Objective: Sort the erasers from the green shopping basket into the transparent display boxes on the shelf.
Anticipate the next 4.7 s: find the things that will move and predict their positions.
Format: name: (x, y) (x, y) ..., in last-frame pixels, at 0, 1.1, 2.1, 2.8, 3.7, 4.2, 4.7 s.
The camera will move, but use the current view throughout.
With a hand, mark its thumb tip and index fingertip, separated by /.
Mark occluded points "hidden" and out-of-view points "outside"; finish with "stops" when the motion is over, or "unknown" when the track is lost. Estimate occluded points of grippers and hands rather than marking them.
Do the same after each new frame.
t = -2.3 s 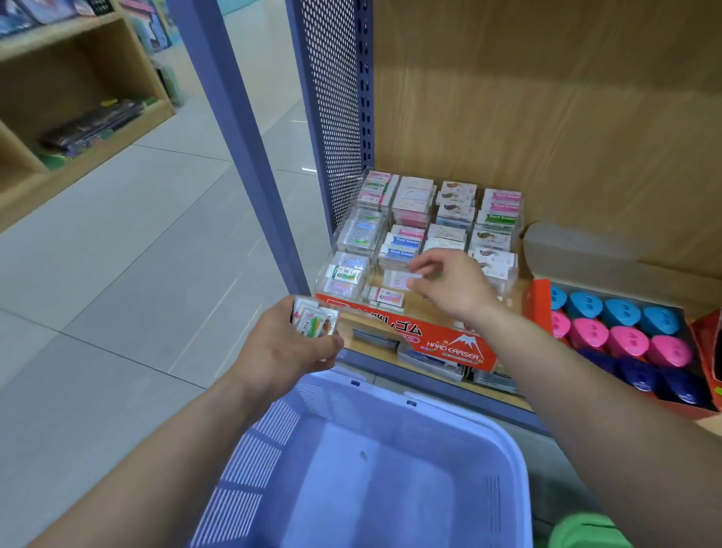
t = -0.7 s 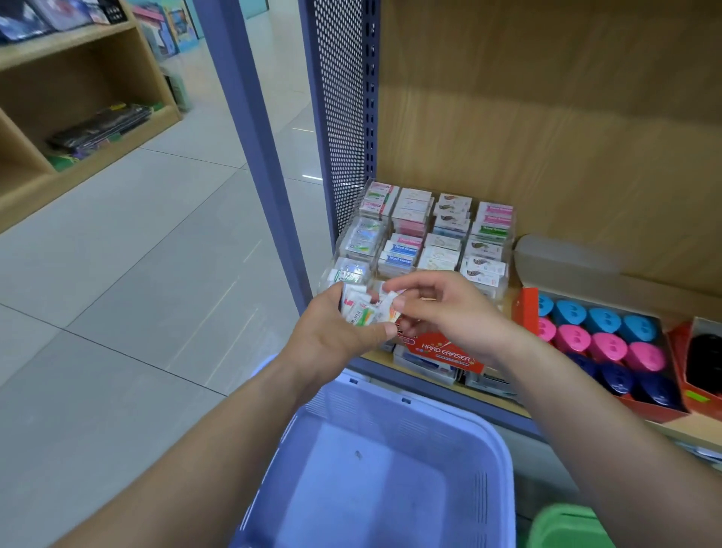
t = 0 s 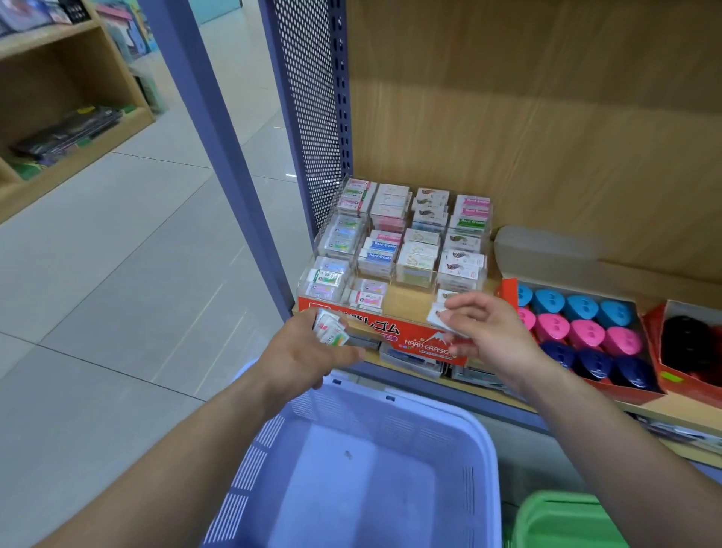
small bunch of wrapped erasers: (331, 329) (401, 316) (315, 328) (308, 314) hidden hidden hidden
white eraser with green label: hidden hidden (375, 288) (359, 301) (359, 301) (359, 301) hidden
white eraser with pink label: hidden hidden hidden (326, 315) (372, 281) (368, 286) (369, 287)
white and pale blue eraser: hidden hidden hidden hidden (309, 317) (316, 312) (366, 305)
left hand: (364, 351)/(347, 333) (421, 340)/(414, 313) (331, 339)/(326, 327) (331, 330)/(324, 312) (316, 328)/(322, 318) (321, 323)/(312, 310) (363, 315)/(357, 293)
right hand: (444, 317)/(444, 307) (453, 295)/(441, 288) (385, 285)/(388, 282) (351, 284)/(343, 282) (378, 279)/(377, 274) (371, 290)/(369, 299) (383, 294)/(369, 286)

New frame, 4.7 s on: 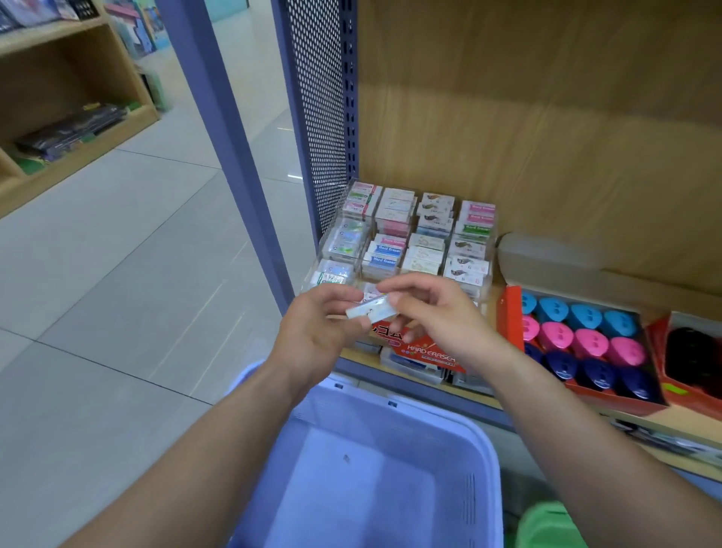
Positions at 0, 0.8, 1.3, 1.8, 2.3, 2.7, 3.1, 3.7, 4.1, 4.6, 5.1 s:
white and pale blue eraser: (372, 310) (417, 295) (406, 321) hidden hidden hidden hidden hidden hidden hidden hidden
left hand: (368, 320)/(363, 298) (380, 339)/(371, 298) (378, 352)/(367, 304) (513, 461)/(502, 430) outside outside outside outside outside outside outside
right hand: (389, 299)/(376, 291) (424, 293)/(428, 287) (411, 309)/(403, 315) (600, 445)/(592, 427) outside outside outside outside outside outside outside

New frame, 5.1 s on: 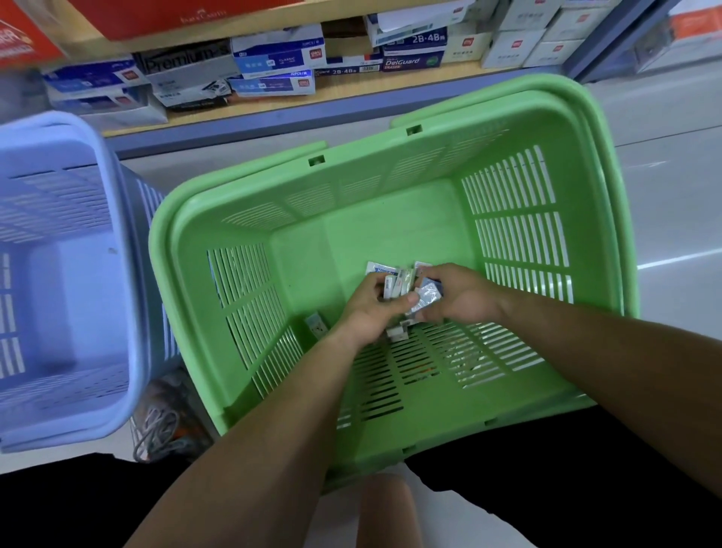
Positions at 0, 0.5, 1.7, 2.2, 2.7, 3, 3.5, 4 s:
handful of assorted erasers: (407, 292) (375, 262) (365, 259) (354, 245) (342, 207) (254, 161) hidden hidden
white sleeved eraser: hidden hidden hidden (400, 232) (401, 196) (402, 176) hidden hidden
left hand: (421, 300)/(402, 283) (387, 263)/(375, 258) (396, 258)/(378, 253) (387, 242)/(369, 233) (378, 218)/(359, 201) (315, 202)/(302, 148) unknown
right hand: (417, 322)/(411, 299) (410, 260)/(418, 242) (389, 248)/(390, 240) (387, 256)/(380, 239) (401, 208)/(385, 191) (389, 194)/(376, 147) unknown

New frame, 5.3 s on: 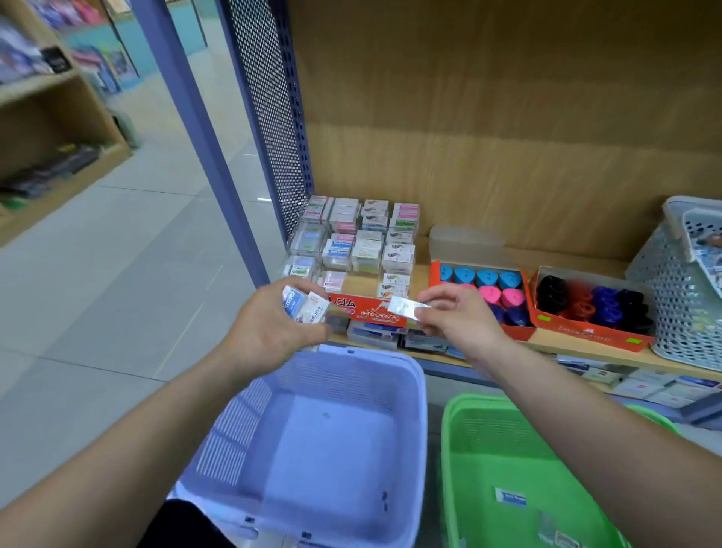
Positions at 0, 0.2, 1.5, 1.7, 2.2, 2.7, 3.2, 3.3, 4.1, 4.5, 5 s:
handful of assorted erasers: (305, 306) (287, 298) (325, 289) (330, 284) (330, 280) (327, 284) (317, 281) (317, 282) (328, 280) (332, 280) (319, 288)
white sleeved eraser: (407, 307) (387, 289) hidden hidden hidden hidden (388, 286) (388, 286) hidden hidden hidden
white eraser with brown picture: (314, 310) (294, 301) (331, 289) (336, 286) (345, 281) (351, 271) (388, 264) (397, 265) (385, 285) hidden hidden
white eraser with pink label: hidden hidden hidden hidden hidden (349, 308) (332, 293) (332, 295) (348, 292) (355, 289) (378, 290)
white eraser with blue label: (293, 301) (277, 295) (318, 285) (322, 281) (325, 277) (321, 279) (310, 278) (311, 279) (323, 278) (327, 277) (313, 286)
left hand: (334, 334)/(326, 304) (311, 323)/(307, 298) (343, 306)/(339, 288) (350, 303)/(345, 283) (365, 300)/(350, 275) (356, 302)/(349, 275) (343, 298)/(334, 274) (342, 299)/(335, 276) (355, 293)/(348, 273) (363, 289)/(354, 271) (338, 306)/(338, 283)
right hand: (415, 315)/(417, 303) (390, 300)/(391, 285) (332, 285)/(328, 275) (339, 278)/(333, 275) (349, 270)/(348, 267) (360, 256)/(353, 253) (392, 264)/(390, 253) (404, 265)/(406, 258) (383, 275)/(373, 270) (365, 299)/(357, 281) (387, 288)/(379, 284)

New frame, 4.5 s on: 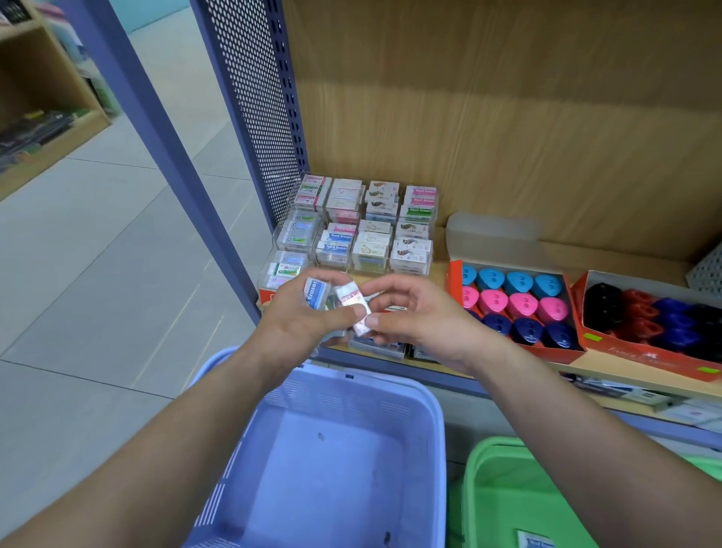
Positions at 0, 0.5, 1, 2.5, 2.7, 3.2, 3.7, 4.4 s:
handful of assorted erasers: (324, 296) (306, 305) (250, 319) (299, 298) (300, 295) (320, 289) (328, 289) (276, 314)
white eraser with pink label: (354, 307) (385, 304) (338, 270) (324, 274) stops
white eraser with green band: hidden (317, 309) (263, 321) (330, 300) (354, 291) (365, 286) (377, 293) (374, 308)
white eraser with blue label: (316, 293) (298, 302) (242, 317) (291, 295) (295, 292) (314, 286) (322, 286) (273, 312)
left hand: (366, 309)/(353, 284) (332, 329)/(332, 298) (272, 339)/(278, 307) (330, 316)/(325, 285) (334, 318)/(327, 289) (349, 307)/(345, 282) (364, 301)/(354, 282) (307, 327)/(303, 312)
right hand: (367, 322)/(358, 296) (398, 303)/(387, 297) (347, 270)/(345, 262) (341, 301)/(335, 292) (368, 283)/(357, 277) (369, 283)/(359, 276) (376, 311)/(375, 282) (378, 309)/(377, 300)

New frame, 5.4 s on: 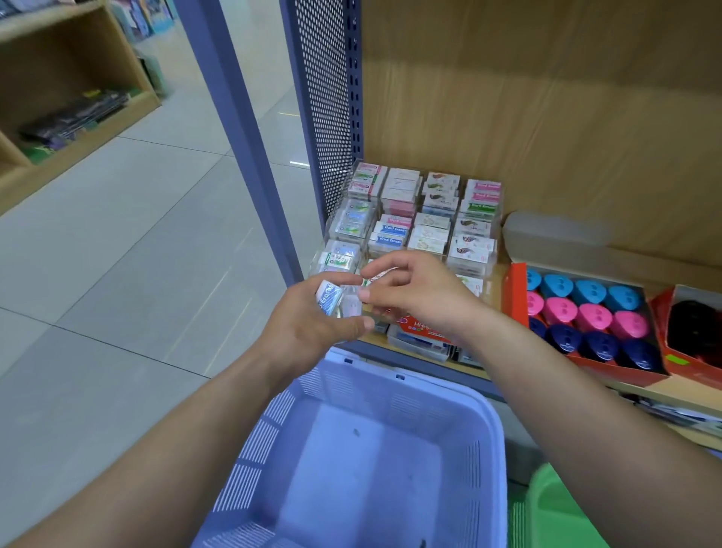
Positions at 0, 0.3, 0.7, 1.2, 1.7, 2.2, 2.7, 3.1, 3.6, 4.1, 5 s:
handful of assorted erasers: (336, 301) (341, 295) (346, 300) (314, 312) (324, 307) hidden hidden hidden hidden hidden hidden
pale lilac wrapped eraser: (351, 303) (379, 312) (399, 321) (377, 266) (379, 267) (381, 268) (383, 269) (383, 269) (383, 269) (383, 269) hidden
white eraser with blue label: (329, 297) (340, 294) (346, 298) (314, 310) (322, 304) (375, 295) (439, 276) (435, 280) (412, 261) (385, 231) (395, 227)
pale green wrapped eraser: hidden hidden hidden hidden hidden hidden (365, 303) (350, 310) (345, 303) (341, 292) (403, 283)
left hand: (374, 325)/(366, 286) (379, 321)/(374, 290) (387, 325)/(375, 301) (345, 328)/(336, 312) (359, 325)/(346, 306) (398, 326)/(391, 302) (390, 316)/(383, 290) (373, 319)/(368, 301) (349, 319)/(360, 289) (345, 297)/(342, 284) (375, 296)/(377, 267)
right hand: (357, 292)/(362, 279) (380, 296)/(380, 287) (400, 325)/(394, 314) (384, 263)/(384, 261) (373, 267)/(367, 272) (387, 283)/(376, 274) (450, 280)/(442, 266) (440, 273)/(437, 269) (421, 257)/(419, 253) (391, 231)/(385, 234) (413, 285)/(411, 273)

